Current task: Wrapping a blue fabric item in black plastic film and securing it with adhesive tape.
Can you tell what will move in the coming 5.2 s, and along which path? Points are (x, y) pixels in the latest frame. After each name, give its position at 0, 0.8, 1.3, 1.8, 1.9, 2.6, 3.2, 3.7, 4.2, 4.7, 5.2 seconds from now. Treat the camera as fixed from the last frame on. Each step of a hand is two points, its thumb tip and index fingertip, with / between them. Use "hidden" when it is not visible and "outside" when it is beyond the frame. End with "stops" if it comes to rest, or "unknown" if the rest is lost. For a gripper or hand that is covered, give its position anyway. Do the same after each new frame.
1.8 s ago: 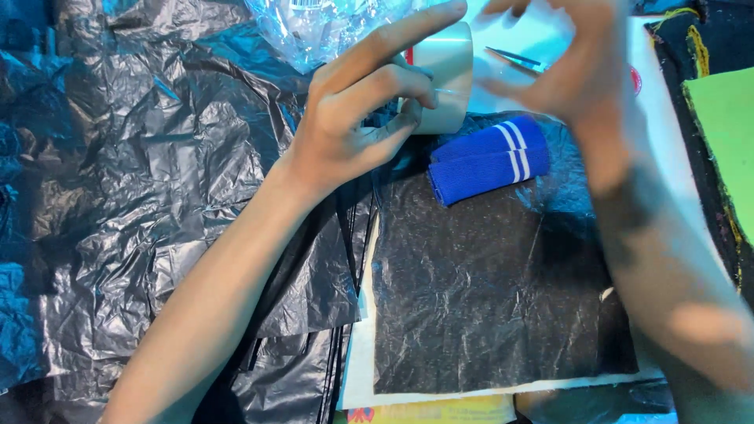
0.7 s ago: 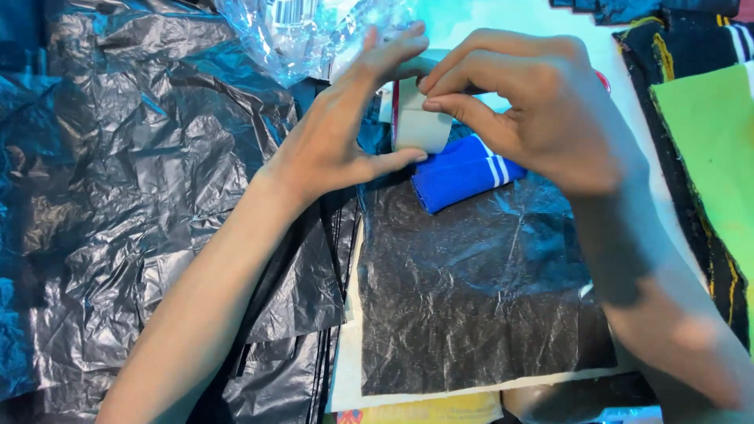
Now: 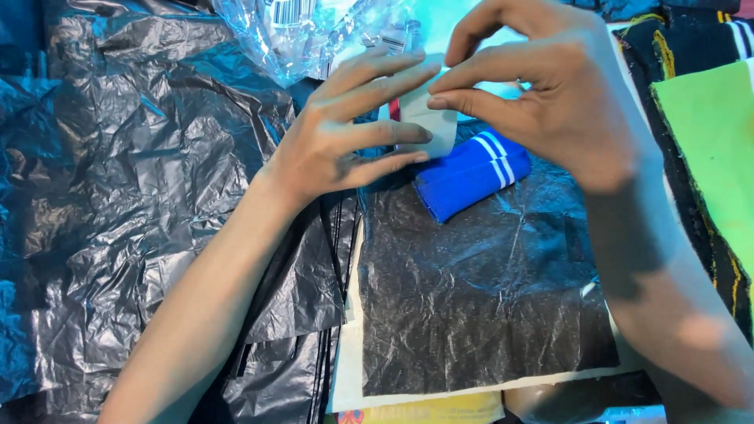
roll of clear adhesive tape: (426, 113) (393, 111) (390, 107) (394, 117) (392, 111) (385, 92) (393, 103) (395, 104) (383, 93) stops
red-handled scissors: (522, 81) (534, 85) (523, 100) (513, 88) (505, 60) (509, 48) (459, 65) (425, 77) (506, 45) (524, 83) (490, 62)
cut strip of clear tape: hidden hidden hidden hidden hidden hidden hidden hidden (381, 52) (393, 49) (398, 54)
left hand: (426, 160)/(423, 135) (400, 86)/(406, 70) (373, 59)/(368, 34) (381, 61)/(387, 40) (389, 67)/(384, 31) (407, 102)/(393, 47) (420, 117)/(416, 77) (424, 123)/(426, 77) (416, 107)/(374, 11) (416, 109)/(400, 48) (421, 115)/(409, 54)
right hand: (431, 86)/(436, 91) (549, 92)/(549, 70) (541, 91)/(558, 75) (532, 111)/(548, 78) (518, 98)/(537, 52) (527, 91)/outside (483, 95)/(488, 40) (447, 110)/(445, 52) (528, 86)/(539, 11) (546, 107)/(560, 53) (476, 73)/(484, 55)

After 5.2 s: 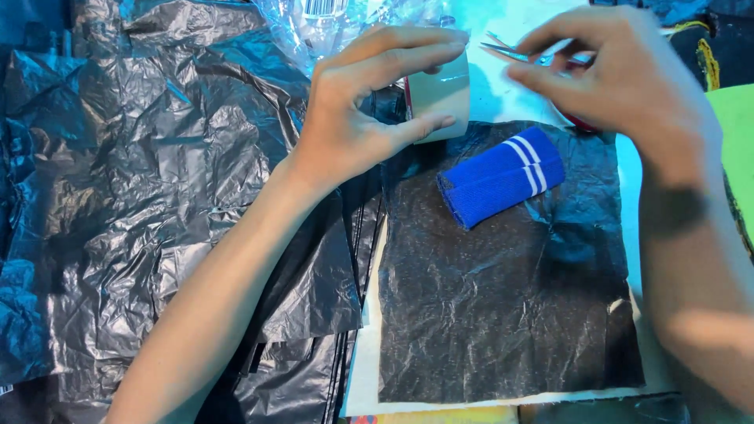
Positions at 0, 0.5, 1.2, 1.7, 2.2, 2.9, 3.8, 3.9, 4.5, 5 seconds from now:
roll of clear adhesive tape: (438, 94) (510, 18) (587, 14) stops
rolled blue fabric with white stripes: (501, 178) (501, 178) (501, 178) (501, 178) (503, 174) (431, 82) (437, 114) (447, 114) (438, 74) (437, 74)
cut strip of clear tape: (442, 51) (440, 50) (481, 106) (531, 81) hidden hidden hidden hidden (498, 71) (447, 90)
left hand: (459, 116)/(456, 51) (441, 87)/(450, 52) (442, 119)/(492, 120) (446, 154)/(461, 130) (470, 194)/(459, 164) (431, 85)/(430, 57) (463, 155)/(473, 103) (468, 167)/(473, 113) (447, 114)/(445, 65) (444, 113)/(443, 69)
right hand: (513, 74)/(522, 55) (538, 30)/(556, 44) (477, 92)/(505, 143) (532, 87)/(529, 78) (504, 194)/(475, 77) (463, 103)/outside (441, 127)/(492, 15) (438, 134)/outside (489, 57)/(502, 62) (452, 81)/(460, 91)

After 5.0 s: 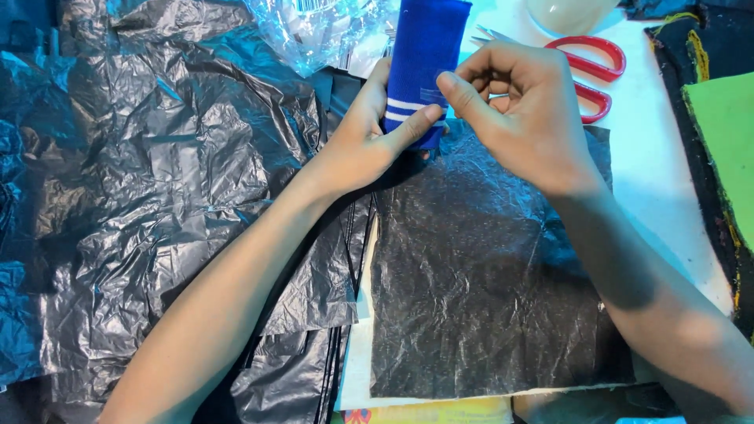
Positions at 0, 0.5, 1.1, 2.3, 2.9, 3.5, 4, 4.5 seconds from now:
rolled blue fabric with white stripes: (424, 73) (425, 73) (426, 78) (419, 75) (433, 122) (440, 112) stops
cut strip of clear tape: (436, 88) (436, 82) (434, 85) (430, 98) (428, 135) (433, 130) (437, 125) (439, 126)
left hand: (433, 112)/(432, 67) (434, 110)/(433, 68) (420, 93)/(431, 72) (446, 149)/(436, 81) (427, 201)/(445, 160) (440, 161)/(454, 125) (446, 184)/(455, 117) (448, 179)/(458, 114)
right hand: (440, 80)/(449, 90) (438, 78)/(449, 89) (432, 84)/(459, 105) (447, 101)/(448, 105) (444, 164)/(447, 91) (445, 118)/(435, 98) (441, 117)/(432, 105) (434, 129)/(440, 108)

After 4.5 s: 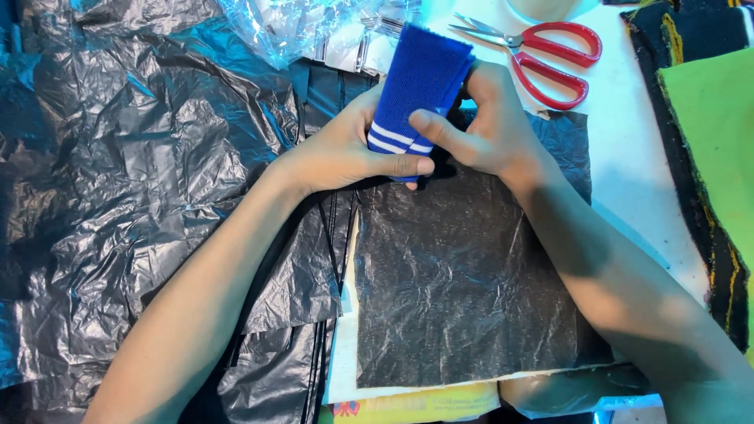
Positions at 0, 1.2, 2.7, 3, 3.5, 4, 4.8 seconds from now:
rolled blue fabric with white stripes: (419, 99) (420, 70) (477, 220) (503, 220) (518, 215) (532, 213) (514, 209)
small black plastic film sheet: (478, 246) (478, 246) (475, 238) (485, 247) (497, 232) (511, 222) (503, 221)
left hand: (428, 169)/(436, 103) (414, 109)/(422, 57) (391, 108)/(424, 82) (394, 99)/(413, 99) (407, 109)/(423, 111) (429, 182)/(428, 164) (408, 147)/(427, 111)
right hand: (412, 118)/(419, 98) (490, 61)/(457, 22) (497, 181)/(474, 173) (520, 164)/(561, 209) (533, 158)/(520, 136) (514, 175)/(538, 108) (597, 137)/(646, 114)

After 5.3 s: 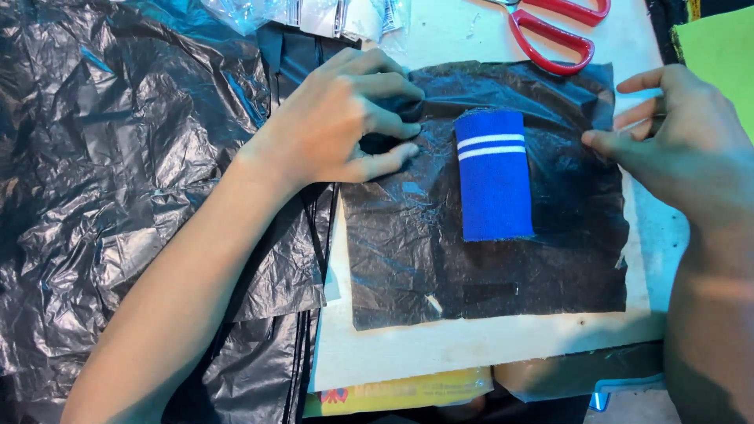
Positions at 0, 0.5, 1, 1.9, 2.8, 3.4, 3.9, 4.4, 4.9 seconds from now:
small black plastic film sheet: (487, 194) (506, 194) (486, 197) (449, 201) (448, 200) (438, 197) stops
left hand: (417, 150)/(411, 131) (419, 109)/(431, 80) (434, 193)/(471, 152) (454, 177)/(503, 115) (471, 160)/(479, 151) (458, 173)/(492, 171) (428, 170)/(483, 170) (426, 182)/(481, 170) (434, 201)/(485, 171)
right hand: (585, 140)/(626, 93) (607, 96)/(667, 17) (579, 114)/(584, 94) (449, 180)/(466, 158) (531, 110)/(498, 65) (512, 20)/(505, 10) unknown

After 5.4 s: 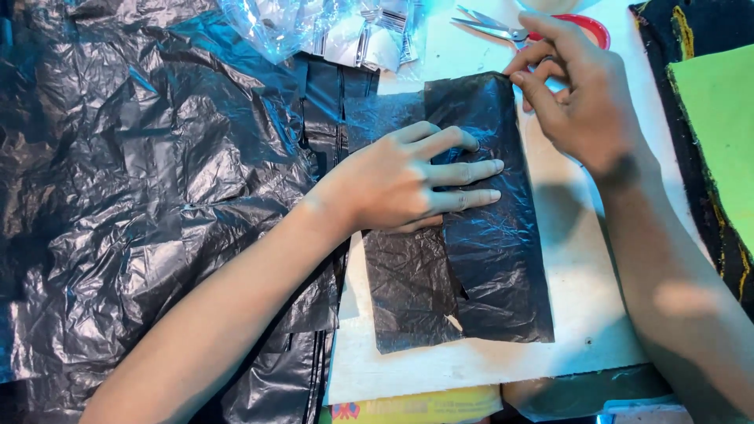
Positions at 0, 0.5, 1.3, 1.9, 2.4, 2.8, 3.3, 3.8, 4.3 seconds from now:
small black plastic film sheet: (451, 216) (450, 216) (451, 217) (450, 218) (454, 215) (472, 228) (484, 209) (483, 180) (479, 176)
left hand: (449, 224)/(500, 197) (450, 223)/(501, 197) (449, 225)/(499, 195) (457, 188)/(493, 193) (448, 213)/(464, 191) (470, 200)/(463, 174) (459, 192)/(478, 150) (422, 134)/(448, 109) (416, 127)/(447, 101)
right hand: (522, 72)/(524, 15) (516, 68)/(521, 16) (512, 69)/(523, 11) (500, 93)/(515, 95) (478, 233)/(510, 150) (498, 229)/(490, 118) (528, 214)/(505, 128) (515, 151)/(499, 96) (632, 69)/(629, 54)

